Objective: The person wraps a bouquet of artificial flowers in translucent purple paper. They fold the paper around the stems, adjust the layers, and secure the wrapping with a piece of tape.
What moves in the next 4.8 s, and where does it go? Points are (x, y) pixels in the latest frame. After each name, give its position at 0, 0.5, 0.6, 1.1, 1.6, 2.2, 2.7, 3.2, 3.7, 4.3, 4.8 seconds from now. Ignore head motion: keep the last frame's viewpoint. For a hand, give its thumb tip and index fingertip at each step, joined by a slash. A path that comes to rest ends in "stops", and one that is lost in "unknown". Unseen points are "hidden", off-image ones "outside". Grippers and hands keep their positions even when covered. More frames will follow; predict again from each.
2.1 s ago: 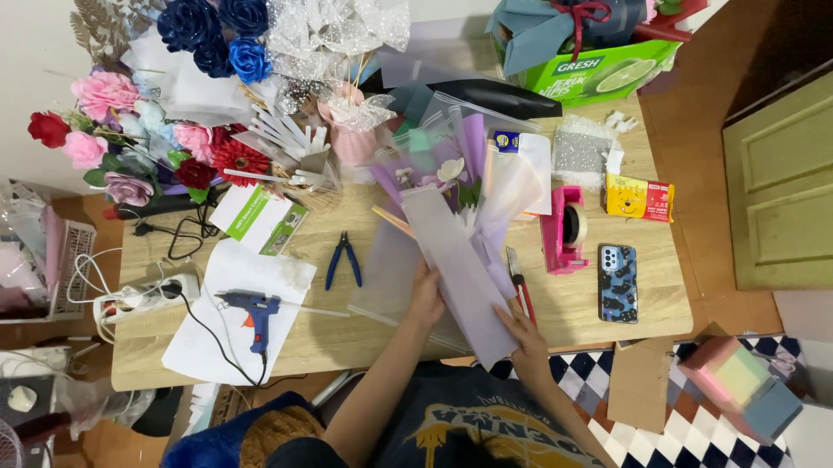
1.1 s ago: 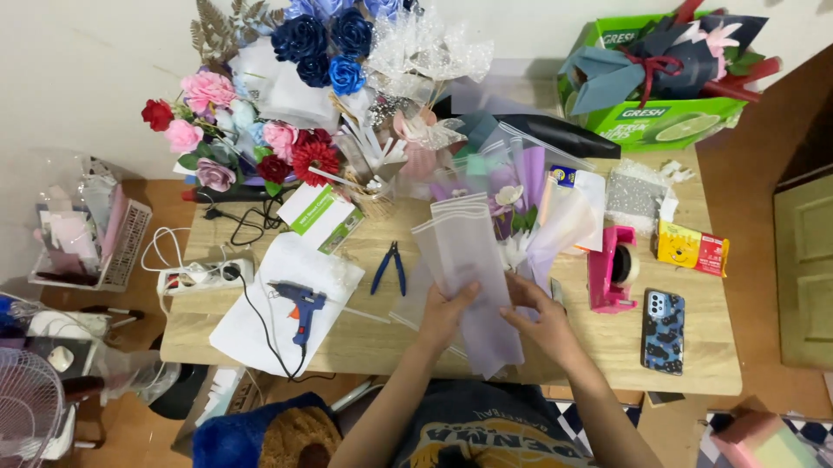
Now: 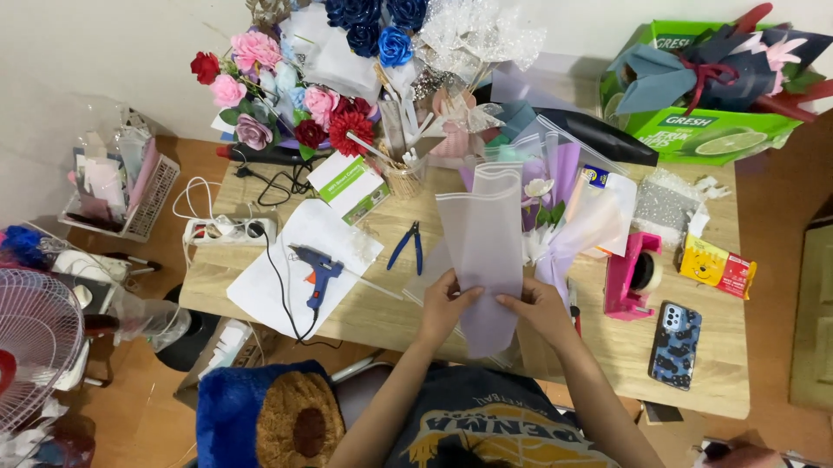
translucent purple wrapping sheet: (484, 260) (520, 276) (534, 279) (589, 320) (560, 335) (529, 275) (536, 249) (539, 242) (545, 267) (511, 273) (529, 299)
left hand: (484, 290)/(472, 270) (522, 305)/(512, 291) (539, 311)/(529, 297) (584, 351)/(579, 334) (555, 359)/(544, 342) (524, 276)/(511, 258) (529, 250)/(523, 234) (532, 243)/(525, 231) (537, 272)/(532, 261) (518, 296)/(504, 280) (539, 324)/(524, 316)
right hand: (495, 299)/(497, 286) (541, 315)/(542, 294) (558, 319)/(558, 301) (593, 352)/(594, 342) (580, 346)/(577, 336) (581, 298)/(578, 291) (595, 314)/(590, 310) (586, 311)/(580, 306) (551, 282)/(552, 276) (518, 298)/(522, 290) (546, 325)/(551, 320)

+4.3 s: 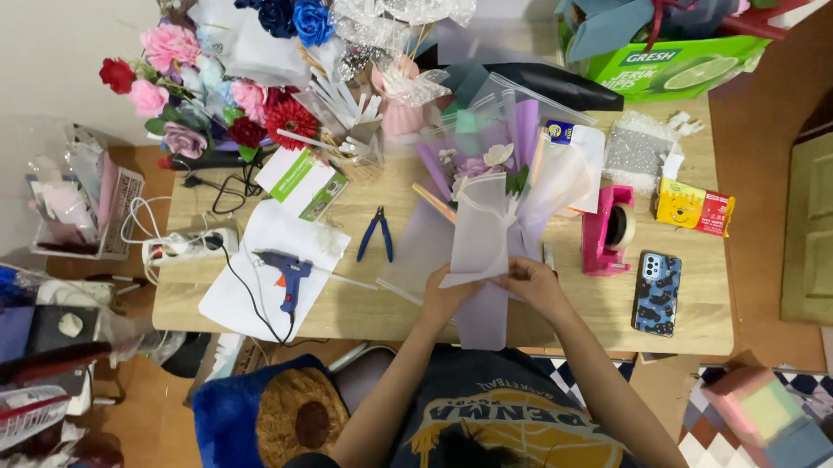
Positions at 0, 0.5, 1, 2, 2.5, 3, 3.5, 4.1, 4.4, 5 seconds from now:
translucent purple wrapping sheet: (479, 257) (500, 282) (525, 316) (538, 330) (445, 338) (408, 294) (432, 272) (437, 269) (442, 270) (460, 290)
purple and white flower bouquet: (492, 175) (492, 175) (492, 175) (492, 175) (492, 175) (486, 220) (475, 223) (464, 223) stops
left hand: (488, 281)/(474, 264) (513, 305)/(499, 297) (548, 340)/(532, 332) (522, 359)/(509, 352) (469, 350)/(453, 345) (436, 306)/(417, 299) (456, 282)/(440, 273) (435, 290)/(432, 275) (432, 291)/(429, 288) (460, 305)/(451, 300)
right hand: (488, 283)/(492, 274) (519, 306)/(524, 300) (543, 333)/(546, 322) (580, 363)/(571, 362) (543, 288)/(551, 263) (502, 287)/(516, 266) (479, 282)/(486, 259) (451, 284)/(455, 281) (455, 283)/(458, 282) (473, 298)/(477, 294)

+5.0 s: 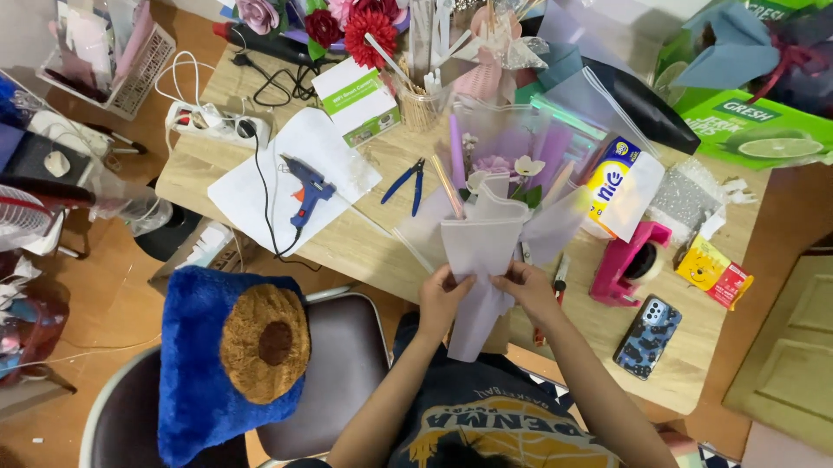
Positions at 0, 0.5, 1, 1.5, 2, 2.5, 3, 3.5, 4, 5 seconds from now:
translucent purple wrapping sheet: (479, 265) (478, 278) (466, 277) (457, 276) (460, 262) (457, 255) (465, 243) (454, 237) (457, 264) outside
left hand: (474, 280)/(467, 272) (485, 297)/(477, 283) (488, 292)/(480, 290) (471, 291)/(456, 278) (407, 194)/(397, 184) (439, 199)/(437, 185) (414, 185)/(388, 151) (471, 248)/(453, 237) (469, 276)/(452, 259) outside
right hand: (490, 278)/(493, 276) (496, 292)/(497, 286) (490, 293)/(492, 287) (478, 288)/(476, 284) (485, 274)/(484, 273) (475, 265)/(476, 262) (473, 249)/(475, 247) (467, 245)/(470, 245) (473, 282)/(477, 277) outside

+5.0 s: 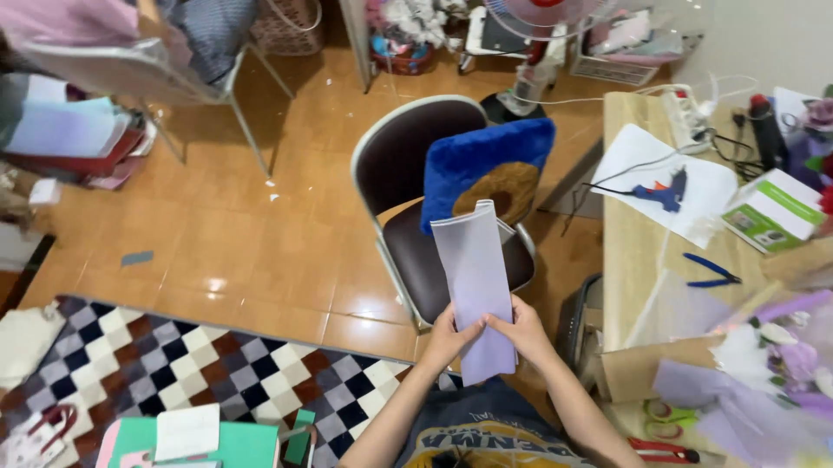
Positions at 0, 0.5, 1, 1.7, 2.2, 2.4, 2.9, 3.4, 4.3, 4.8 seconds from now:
translucent purple wrapping sheet: (475, 291) (365, 306) (460, 294) (616, 327) (619, 303) (620, 303) (614, 302) (560, 293) (408, 294) (393, 304)
left hand: (488, 318)/(476, 308) (386, 327)/(375, 317) (467, 318)/(458, 299) (603, 343)/(600, 320) (613, 327)/(600, 314) (615, 328)/(601, 313) (607, 329)/(593, 317) (562, 322)/(554, 312) (409, 329)/(398, 317) (382, 347)/(378, 332)
right hand: (483, 318)/(490, 301) (396, 324)/(397, 316) (471, 313)/(477, 308) (624, 352)/(631, 354) (614, 333)/(626, 337) (613, 332)/(622, 338) (601, 336)/(610, 338) (557, 327)/(570, 327) (452, 278)/(463, 250) (422, 324)/(412, 305)

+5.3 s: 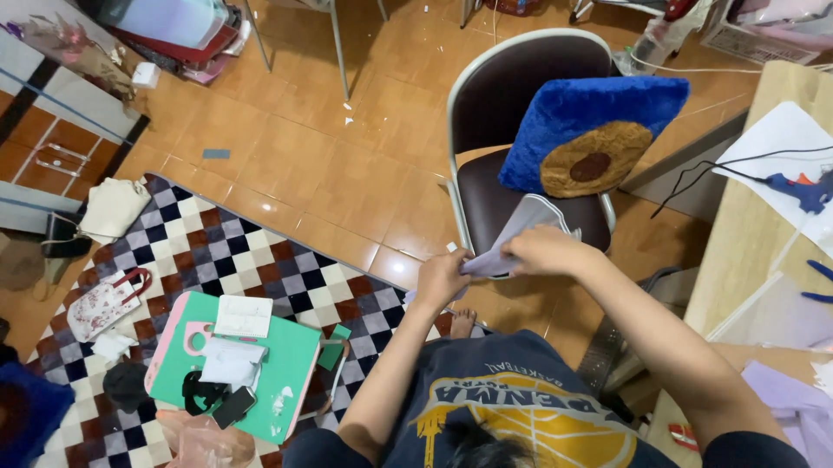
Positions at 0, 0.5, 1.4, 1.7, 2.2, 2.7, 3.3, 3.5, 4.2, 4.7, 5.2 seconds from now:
translucent purple wrapping sheet: (510, 242) (519, 242) (532, 252) (533, 247) (533, 241) (492, 233) (504, 214) (488, 219) (525, 202) (628, 193) (691, 208)
left hand: (469, 280)/(471, 259) (472, 280)/(474, 260) (478, 289)/(482, 262) (486, 292)/(491, 260) (489, 291)/(491, 268) (477, 275)/(468, 276) (493, 264)/(481, 256) (497, 266)/(483, 251) (530, 241)/(528, 231) (644, 222)/(635, 209) (692, 236)/(680, 231)
right hand: (510, 276)/(505, 260) (509, 267)/(502, 263) (503, 284)/(493, 277) (506, 286)/(497, 276) (506, 285)/(506, 279) (611, 162)/(605, 160) (504, 267)/(507, 260) (500, 266)/(505, 262) (538, 245)/(541, 236) (642, 235)/(645, 228) (688, 248)/(694, 247)

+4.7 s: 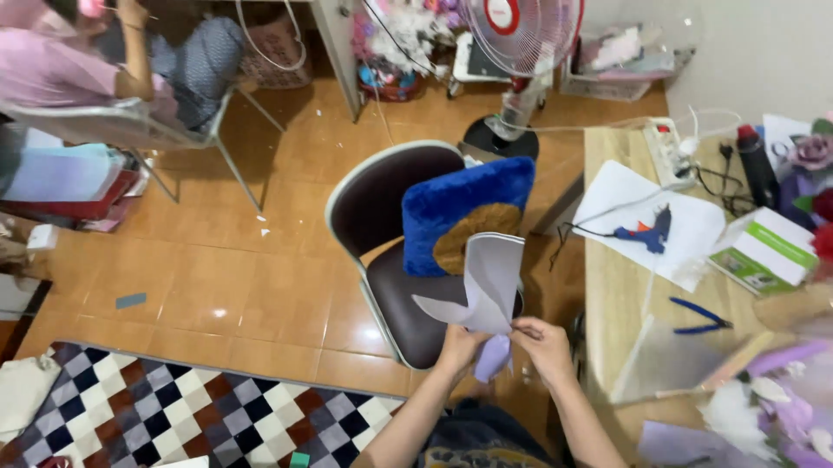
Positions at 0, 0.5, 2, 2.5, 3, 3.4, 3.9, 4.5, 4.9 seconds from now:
translucent purple wrapping sheet: (484, 299) (548, 293) (671, 382) (633, 392) (660, 412) (679, 387) (694, 390) stops
left hand: (501, 329)/(493, 314) (553, 324)/(543, 319) (638, 389)/(646, 386) (634, 421)/(642, 403) (661, 456)/(662, 440) (667, 423)/(665, 407) (671, 395)/(668, 389) (681, 392)/(662, 386) (675, 388)/(663, 383)
right hand: (510, 335)/(510, 327) (558, 331)/(563, 328) (663, 409)/(673, 409) (640, 427)/(645, 422) (654, 455)/(659, 456) (677, 424)/(677, 425) (694, 410)/(694, 414) (679, 411)/(678, 418) (696, 407)/(692, 415)

